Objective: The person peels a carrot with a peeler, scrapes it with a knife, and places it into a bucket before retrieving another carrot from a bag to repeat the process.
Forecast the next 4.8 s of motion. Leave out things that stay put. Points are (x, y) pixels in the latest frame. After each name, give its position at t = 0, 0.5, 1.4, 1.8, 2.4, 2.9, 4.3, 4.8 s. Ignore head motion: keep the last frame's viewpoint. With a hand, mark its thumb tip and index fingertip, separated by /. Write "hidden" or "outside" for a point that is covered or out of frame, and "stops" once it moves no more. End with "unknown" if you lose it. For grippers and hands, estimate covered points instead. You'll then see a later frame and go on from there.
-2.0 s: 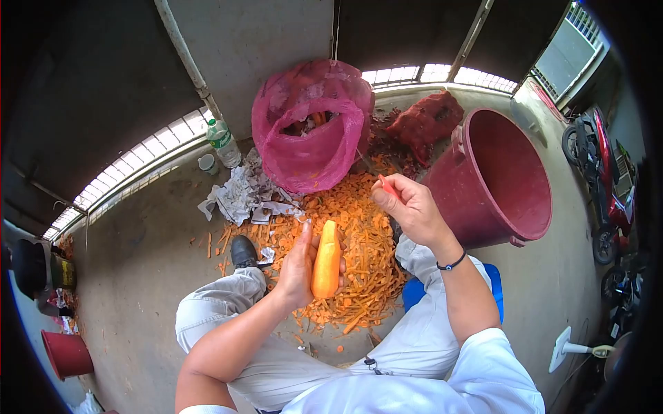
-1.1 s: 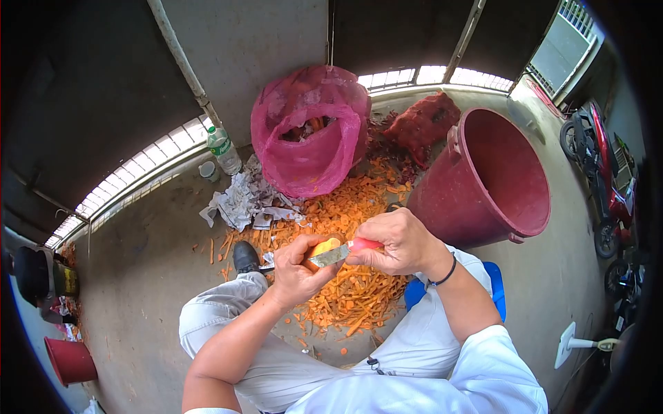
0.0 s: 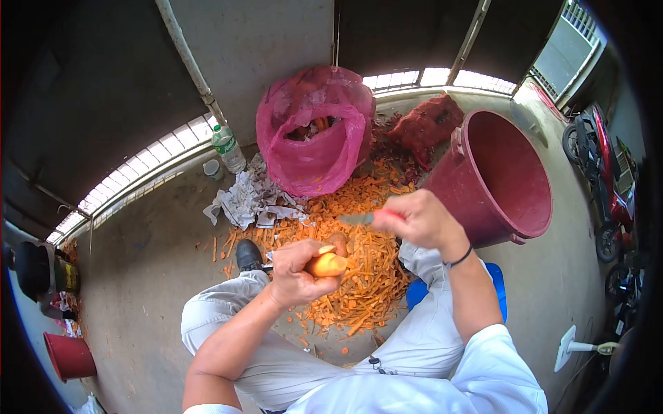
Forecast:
short peeled carrot: (326, 266) (335, 249) (338, 208) (295, 213) (322, 231) (325, 257) (330, 244) (331, 246)
red-handled knife: (371, 217) (351, 233) (395, 184) (361, 219) (337, 239) (372, 208) (371, 226) (372, 218)
left hand: (338, 265)/(330, 250) (352, 260)/(338, 237) (291, 205)/(285, 192) (309, 224)/(304, 207) (335, 243)/(332, 232) (336, 266)/(331, 251) (340, 257)/(329, 234) (329, 254)/(319, 237)
right hand: (375, 231)/(388, 227) (346, 256)/(351, 243) (365, 209)/(364, 199) (342, 231)/(349, 222) (346, 249)/(350, 238) (378, 213)/(381, 213) (379, 235)/(381, 223) (378, 227)/(379, 221)

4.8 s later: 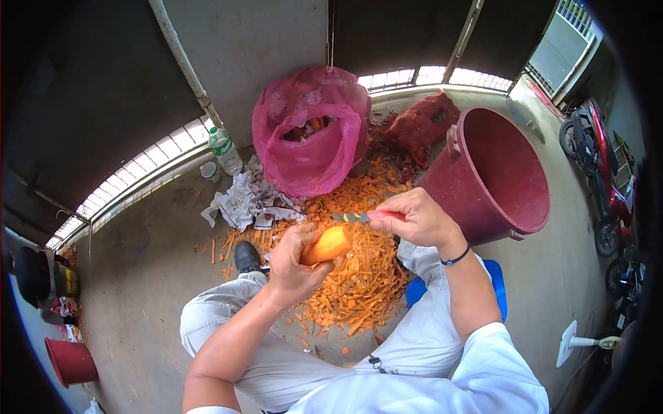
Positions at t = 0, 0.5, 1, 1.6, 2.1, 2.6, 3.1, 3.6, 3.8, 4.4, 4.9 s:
short peeled carrot: (327, 245) (324, 241) (332, 243) (324, 237) (320, 242) (319, 237) (335, 248) (300, 222) (310, 224) (300, 223) (298, 223)
red-handled knife: (368, 216) (381, 207) (353, 217) (348, 225) (368, 195) (374, 185) (350, 205) (362, 231) (348, 271) (367, 237) (337, 226)
left hand: (326, 254)/(315, 236) (327, 253)/(314, 227) (347, 260)/(342, 233) (341, 251)/(329, 221) (314, 234)/(327, 222) (325, 241)/(314, 208) (335, 245)/(331, 220) (293, 215)/(285, 199) (305, 219)/(300, 204) (291, 214)/(290, 189) (329, 226)/(289, 200)
right hand: (374, 225)/(376, 219) (366, 221)/(367, 214) (354, 235)/(352, 212) (354, 233)/(373, 226) (371, 200)/(381, 204) (377, 203)/(384, 193) (363, 219)/(363, 208) (364, 233)/(358, 222) (348, 272)/(341, 269) (345, 257)/(349, 256) (348, 244)/(344, 225)

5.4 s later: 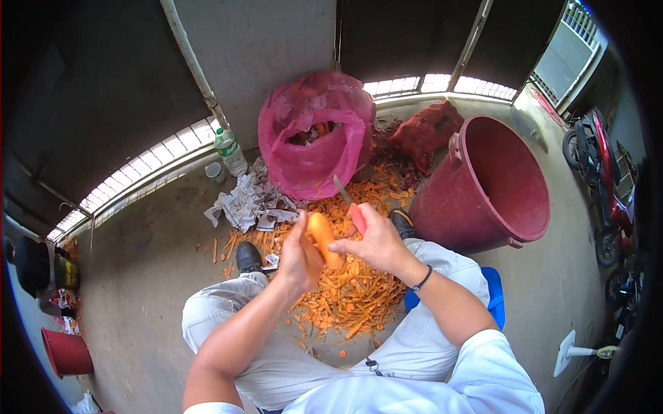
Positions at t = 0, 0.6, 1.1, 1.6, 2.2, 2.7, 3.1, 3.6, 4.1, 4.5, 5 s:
short peeled carrot: (324, 239) (484, 167) hidden hidden hidden hidden hidden hidden hidden hidden hidden
red-handled knife: (351, 206) (468, 191) (507, 167) (494, 291) (488, 304) (490, 308) (487, 308) (484, 308) (484, 309) (491, 310) (485, 302)
long carrot: hidden hidden hidden hidden hidden hidden hidden hidden (298, 133) (269, 161) (291, 225)
left hand: (299, 211)/(320, 214) (282, 205)/(290, 225) (308, 195)/(306, 215) (302, 158)/(300, 155) (312, 138)/(313, 133) (293, 136)/(291, 133) (304, 135)/(296, 126) (306, 131)/(297, 132) (288, 134)/(296, 132) (261, 151)/(282, 142) (282, 214)/(299, 217)
right hand: (338, 244)/(352, 220) (497, 166)/(485, 162) (500, 168)/(494, 161) (494, 299)/(500, 292) (484, 309)/(489, 299) (482, 314)/(487, 302) (484, 314)/(487, 302) (479, 313)/(486, 302) (479, 318)/(490, 309) (489, 323)/(499, 317) (478, 322)/(482, 319)

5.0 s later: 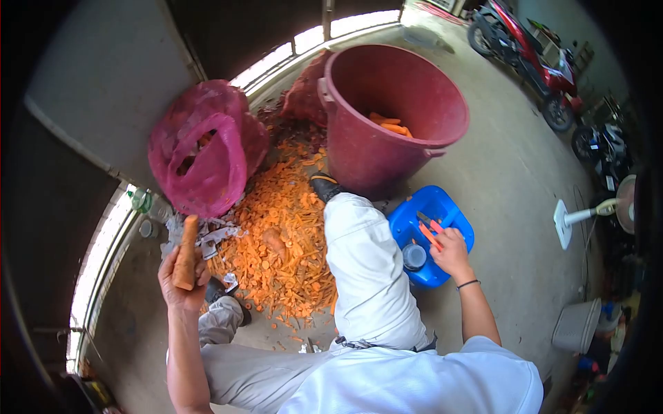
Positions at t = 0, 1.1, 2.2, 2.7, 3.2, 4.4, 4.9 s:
long carrot: (186, 254) (193, 240) (204, 245) (204, 254) (206, 242) (209, 251) (208, 252)
orange peeler: (429, 236) (220, 225) (220, 228) (268, 135) (217, 243) (225, 227) (220, 251)
left hand: (173, 249)/(190, 242) (178, 236)/(193, 221) (191, 239)/(207, 235) (189, 248)/(207, 235) (190, 240)/(207, 236) (195, 246)/(213, 244) (195, 247)/(212, 244)
right hand: (435, 247)/(438, 243) (207, 224)/(199, 214) (204, 225)/(201, 211) (262, 126)/(262, 119) (203, 240)/(198, 226) (209, 227)/(204, 213) (205, 245)/(199, 234)

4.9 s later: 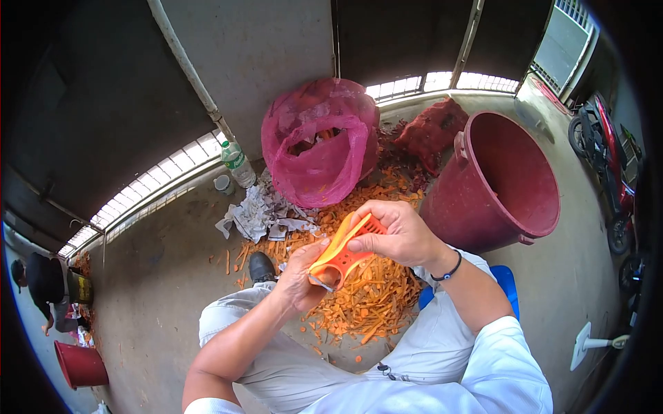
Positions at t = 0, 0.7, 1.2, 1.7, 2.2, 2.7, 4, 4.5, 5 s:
long carrot: (333, 248) (327, 242) (324, 249) (330, 257) (325, 265) (326, 257) (329, 267) (318, 271) (321, 255)
orange peeler: (345, 253) (344, 250) (374, 210) (413, 166) (346, 242) (355, 239) (400, 173) (344, 243) (357, 236)
left hand: (323, 238)/(339, 242) (315, 233)/(330, 236) (313, 237)/(328, 241) (321, 247)/(337, 246) (320, 244)/(333, 246) (317, 240)/(333, 246) (318, 252)/(335, 257) (312, 242)/(329, 249) (307, 244)/(326, 250)
right hand: (352, 244)/(347, 230) (349, 242)/(347, 228) (378, 205)/(380, 191) (417, 158)/(422, 153) (350, 238)/(350, 225) (356, 235)/(356, 221) (404, 165)/(409, 159) (346, 239)/(346, 226) (356, 239)/(356, 221)

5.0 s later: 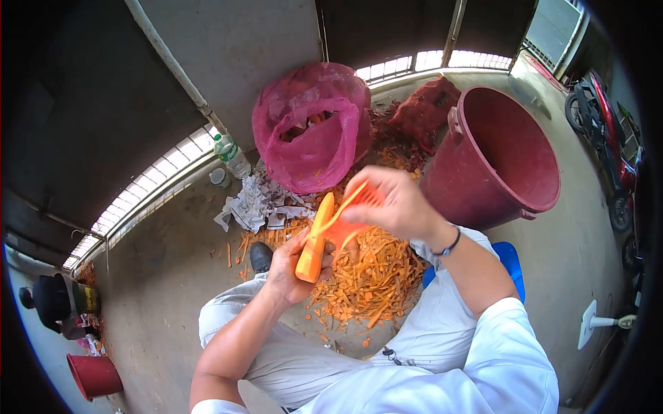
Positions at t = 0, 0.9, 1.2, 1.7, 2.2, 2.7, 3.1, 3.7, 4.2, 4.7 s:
long carrot: (316, 238) (323, 239) (328, 253) (320, 243) (328, 254) (319, 245) (324, 253) (344, 283) (344, 283) (349, 280)
orange peeler: (348, 215) (332, 250) (377, 167) (330, 254) (366, 180) (398, 134) (487, 228) (448, 173) (490, 292) (487, 299)
left hand: (301, 228)/(321, 233) (310, 233)/(328, 238) (316, 240)/(337, 247) (308, 239)/(328, 234) (317, 246)/(336, 242) (303, 235)/(326, 241) (310, 240)/(335, 247) (334, 268)/(352, 261) (348, 278)/(359, 268) (346, 270)/(356, 255)
right hand: (347, 218)/(346, 200) (334, 246)/(334, 230) (377, 161)/(380, 150) (333, 251)/(331, 234) (368, 172)/(369, 161) (411, 125)/(416, 120) (500, 224)/(505, 217) (452, 169)/(460, 155) (498, 286)/(500, 286) (499, 281)/(505, 276)

